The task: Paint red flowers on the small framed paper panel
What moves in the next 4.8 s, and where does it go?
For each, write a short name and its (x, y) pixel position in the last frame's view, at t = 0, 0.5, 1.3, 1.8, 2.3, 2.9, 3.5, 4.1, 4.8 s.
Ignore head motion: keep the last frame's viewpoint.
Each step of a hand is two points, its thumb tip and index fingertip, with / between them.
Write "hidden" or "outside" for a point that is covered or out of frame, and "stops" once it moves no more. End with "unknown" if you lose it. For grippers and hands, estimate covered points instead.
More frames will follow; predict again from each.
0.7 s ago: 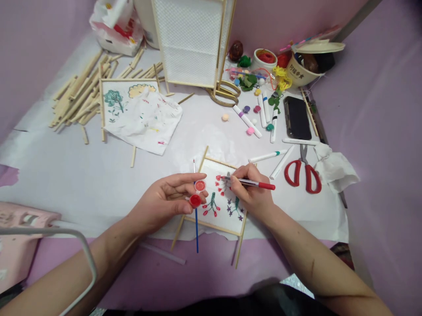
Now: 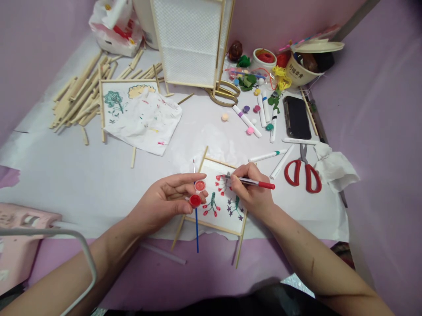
red and white pen: (251, 182) (258, 182) (282, 204) (271, 167) (265, 146) stops
blue paintbrush: (196, 215) (196, 215) (195, 222) (194, 223) (191, 225) (304, 180) (288, 251) (282, 249) (267, 255)
small red paint pot: (196, 197) (196, 196) (198, 203) (195, 201) (190, 209) (198, 203) (207, 204) stops
left hand: (195, 210)/(202, 177) (194, 209)/(201, 176) (197, 218)/(203, 180) (194, 218)/(201, 180) (187, 226)/(199, 182) (200, 214)/(203, 178) (207, 214)/(212, 184) (208, 214)/(213, 184) (210, 215)/(218, 188)
right hand: (232, 177)/(238, 182) (239, 176)/(244, 181) (275, 198)/(266, 192) (272, 159)/(257, 139) (195, 228)/(186, 229) (300, 179)/(299, 174) (270, 251)/(252, 233) (258, 248)/(243, 228) (245, 244)/(231, 235)

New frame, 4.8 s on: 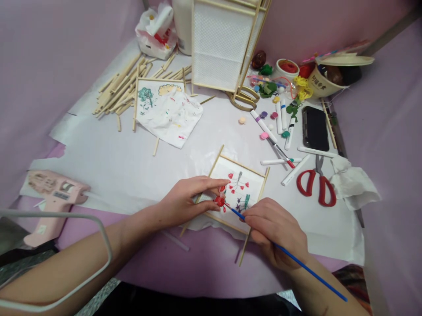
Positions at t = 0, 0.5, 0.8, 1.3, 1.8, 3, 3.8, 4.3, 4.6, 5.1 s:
blue paintbrush: (277, 246) (279, 186) (270, 184) stops
left hand: (220, 207)/(232, 183) (219, 204)/(225, 177) (218, 202)/(223, 174) stops
right hand: (255, 234)/(242, 224) (276, 183)/(261, 179) (262, 181)/(252, 182) (258, 182)/(249, 182) (260, 181)/(249, 182) (261, 181)/(250, 183) (257, 181)/(249, 183) stops

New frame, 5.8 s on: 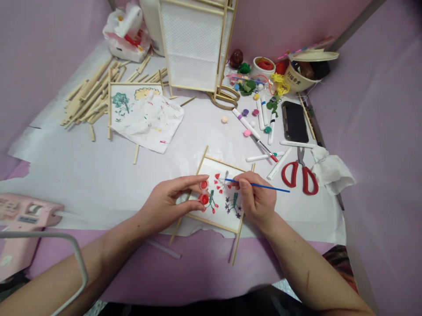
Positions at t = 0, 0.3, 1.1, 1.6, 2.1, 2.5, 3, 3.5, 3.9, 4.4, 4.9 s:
blue paintbrush: (251, 183) (254, 183) (253, 184) (251, 184) (253, 184) (269, 186) (275, 175) (264, 187) (243, 169) (211, 150) (257, 177)
small red paint pot: (204, 197) (204, 197) (204, 197) (204, 196) (204, 196) (201, 194) (185, 175) (183, 174) (153, 160) (114, 144) (151, 160)
small framed paper panel with red flowers: (219, 196) (219, 196) (219, 196) (219, 196) (219, 196) (219, 196) (219, 196) (219, 196) (219, 196) (215, 199) (217, 173)
left hand: (206, 206)/(207, 177) (206, 207)/(208, 177) (206, 207)/(207, 177) (207, 206)/(208, 178) (207, 206)/(208, 177) (203, 204)/(205, 174) (186, 188)/(187, 157) (181, 188)/(185, 155) (152, 172)/(157, 142) (110, 154)/(117, 126) (151, 168)/(154, 142)
right hand: (241, 182)/(235, 186) (244, 180)/(236, 184) (242, 181)/(234, 185) (241, 182)/(234, 186) (242, 182)/(235, 186) (258, 183)/(248, 180) (269, 174)/(260, 163) (247, 199)/(247, 178) (237, 179)/(222, 169) (219, 167)/(213, 169) (249, 178)/(245, 174)

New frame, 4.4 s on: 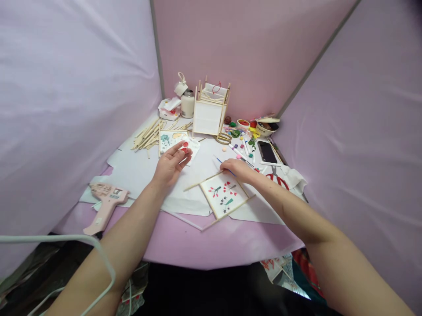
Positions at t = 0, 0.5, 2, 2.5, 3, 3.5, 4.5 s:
red and white pen: (243, 158) (243, 158) (243, 158) (243, 158) (243, 158) (243, 158) (250, 172)
blue paintbrush: (220, 162) (248, 178) (242, 184) (230, 193) (215, 185) (217, 191) (221, 186)
small red paint pot: (185, 149) (198, 157) (219, 181) (218, 178) (208, 170) (212, 174) (219, 169)
small framed paper panel with red flowers: (224, 194) (223, 177) (224, 174) (224, 174) (222, 178) (223, 190) (223, 190)
left hand: (187, 151)/(186, 144) (199, 159)/(199, 151) (219, 183)/(219, 179) (218, 180)/(219, 175) (209, 171)/(208, 166) (213, 176)/(213, 171) (219, 171)/(219, 167)
right hand: (225, 171)/(222, 173) (243, 179)/(241, 177) (240, 190)/(237, 182) (227, 198)/(222, 186) (243, 178)/(238, 173) (237, 169)/(230, 167) (244, 173)/(248, 176)

